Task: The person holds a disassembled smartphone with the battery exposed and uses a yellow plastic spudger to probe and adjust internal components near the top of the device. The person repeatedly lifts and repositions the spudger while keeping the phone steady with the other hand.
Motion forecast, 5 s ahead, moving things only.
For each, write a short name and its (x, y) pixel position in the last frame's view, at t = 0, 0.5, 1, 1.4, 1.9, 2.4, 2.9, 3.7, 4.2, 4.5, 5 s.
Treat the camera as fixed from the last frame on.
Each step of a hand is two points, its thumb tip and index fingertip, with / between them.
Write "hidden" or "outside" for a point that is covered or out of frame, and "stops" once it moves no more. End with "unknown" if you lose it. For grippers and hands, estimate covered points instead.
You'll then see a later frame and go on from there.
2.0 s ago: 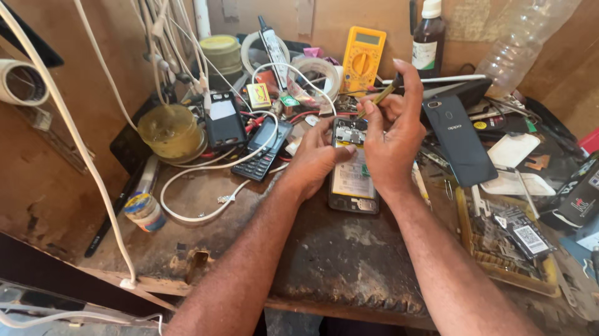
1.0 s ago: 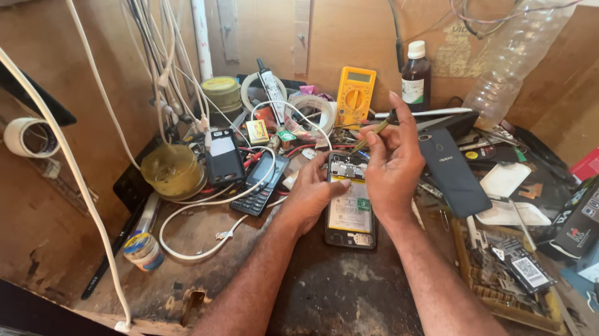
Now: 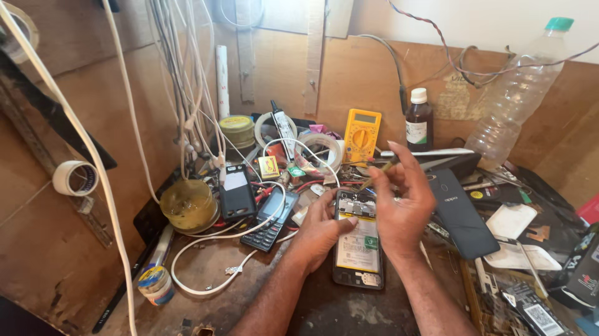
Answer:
thin yellow spudger tool with black cap: (384, 170) (383, 168) (382, 167) (398, 165) (382, 190) (371, 190) (371, 187) (402, 254) (413, 248) (394, 202) (371, 191)
right hand: (373, 170)/(395, 140) (378, 171)/(403, 139) (368, 175)/(399, 139) (390, 173)/(423, 137) (366, 191)/(372, 188) (364, 194)/(365, 188) (363, 189)/(368, 185) (392, 256)/(400, 253) (396, 244)/(402, 243) (377, 204)/(385, 200) (355, 192)/(363, 187)

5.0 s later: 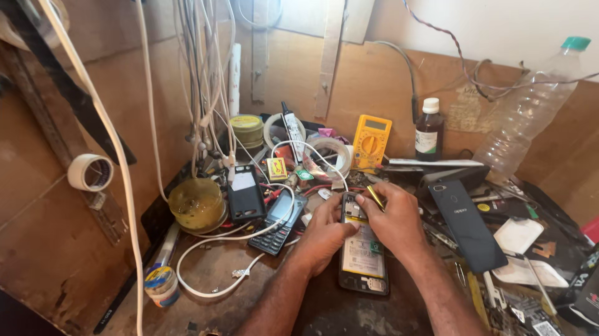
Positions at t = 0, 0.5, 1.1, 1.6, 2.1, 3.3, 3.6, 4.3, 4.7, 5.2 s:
opened smartphone with exposed battery: (363, 245) (361, 240) (338, 216) (344, 229) (351, 234) (351, 244) stops
thin yellow spudger tool with black cap: (376, 198) (426, 218) (391, 250) (408, 239) (420, 235) (407, 198) (403, 199) (401, 202) (402, 199) (435, 231)
left hand: (357, 228)/(356, 196) (357, 219)/(353, 196) (330, 190)/(331, 180) (342, 202)/(344, 186) (350, 216)/(346, 191) (349, 224)/(343, 196) stops
right hand: (360, 198)/(368, 194) (413, 215)/(416, 224) (376, 253)/(385, 242) (394, 234)/(400, 237) (420, 220)/(412, 215) (397, 202)/(433, 170) (392, 205)/(424, 173) (398, 199)/(423, 168) (397, 201)/(429, 165) (423, 235)/(452, 202)

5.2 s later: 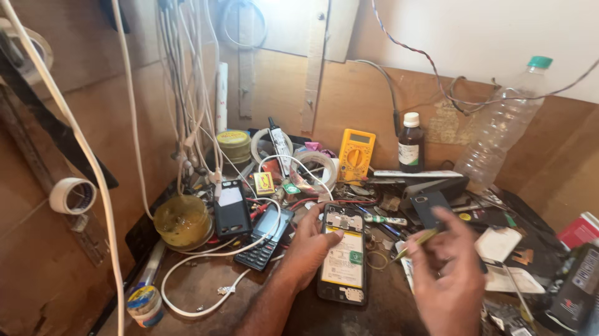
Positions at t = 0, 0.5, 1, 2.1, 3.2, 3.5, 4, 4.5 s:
thin yellow spudger tool with black cap: (419, 241) (415, 221) (377, 200) (361, 205) (361, 206) (368, 205) (412, 258) (419, 211)
left hand: (341, 236)/(333, 204) (343, 234)/(331, 207) (341, 237)/(336, 208) (340, 237)/(334, 206) (337, 233)/(332, 207) (338, 233)/(334, 206) (342, 231)/(337, 203) (344, 237)/(347, 207)
right hand: (408, 245)/(435, 212) (400, 227)/(432, 191) (365, 206)/(393, 174) (353, 210)/(374, 175) (361, 205)/(378, 170) (363, 207)/(388, 171) (411, 262)/(432, 227) (408, 214)/(443, 183)

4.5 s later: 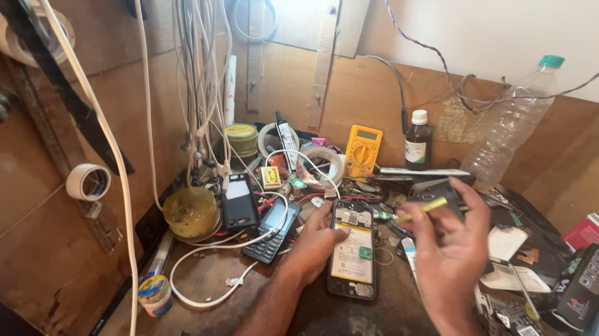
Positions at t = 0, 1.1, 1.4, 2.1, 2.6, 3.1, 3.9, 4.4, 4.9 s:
thin yellow spudger tool with black cap: (426, 208) (366, 199) (360, 197) (358, 193) (361, 193) (386, 198) (419, 223) (411, 198) (401, 202)
right hand: (415, 211)/(451, 180) (359, 201)/(384, 172) (351, 200)/(374, 172) (346, 197)/(366, 167) (355, 195)/(374, 160) (371, 205)/(406, 169) (411, 228)/(440, 194) (403, 198)/(433, 175) (396, 200)/(424, 177)

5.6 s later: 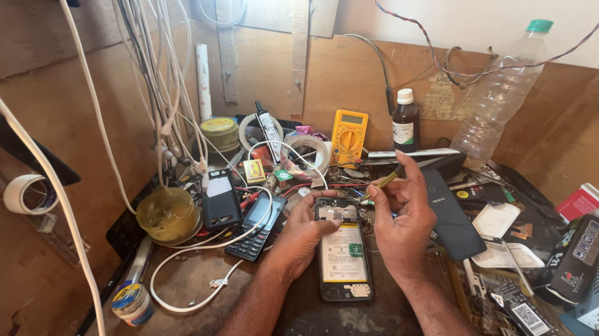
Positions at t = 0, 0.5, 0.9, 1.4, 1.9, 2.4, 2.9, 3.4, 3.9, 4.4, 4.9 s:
thin yellow spudger tool with black cap: (384, 182) (380, 182) (381, 183) (381, 183) (379, 183) (380, 185) (420, 231) (407, 194) (373, 178) (366, 186) (349, 188)
left hand: (338, 225)/(335, 194) (340, 224)/(337, 195) (342, 226)/(339, 196) (343, 227)/(340, 197) (341, 226)/(340, 196) (340, 227)/(340, 198) (341, 223)/(340, 200) (343, 224)/(349, 206) (347, 228)/(353, 207) (350, 226)/(354, 203) (346, 229)/(350, 205)
right hand: (372, 188)/(399, 154) (373, 185)/(392, 152) (375, 183)/(392, 151) (371, 186)/(393, 152) (368, 187)/(390, 156) (373, 189)/(394, 154) (411, 237)/(440, 196) (398, 197)/(428, 163) (364, 180)/(393, 150) (358, 190)/(386, 156) (335, 195)/(355, 158)

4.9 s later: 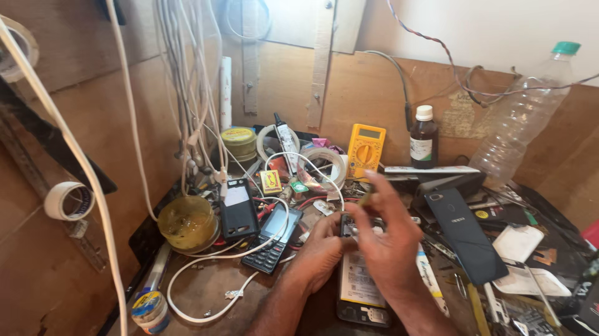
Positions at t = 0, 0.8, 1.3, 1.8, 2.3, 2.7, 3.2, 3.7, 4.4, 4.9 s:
opened smartphone with exposed battery: (360, 273) (361, 269) (362, 268) (362, 263) (359, 261) (351, 243) (349, 231) (345, 228) stops
thin yellow spudger tool with black cap: (365, 203) (367, 193) (375, 198) (428, 258) (436, 262) (449, 270) (417, 263) (435, 270) (429, 271) (400, 301)
left hand: (359, 244)/(364, 219) (359, 241)/(364, 218) (361, 240)/(366, 218) (361, 236)/(366, 219) (359, 235)/(358, 211) (344, 218)/(337, 191) (337, 202)/(343, 195) (331, 196)/(339, 191) (329, 201)/(335, 197) (328, 199)/(335, 196)
right hand: (351, 210)/(373, 173) (357, 205)/(378, 171) (369, 204)/(390, 170) (426, 258)/(450, 226) (426, 266)/(458, 233) (434, 264)/(455, 240) (415, 267)/(417, 245) (431, 276)/(434, 254) (431, 279)/(437, 261) (418, 277)/(423, 269)

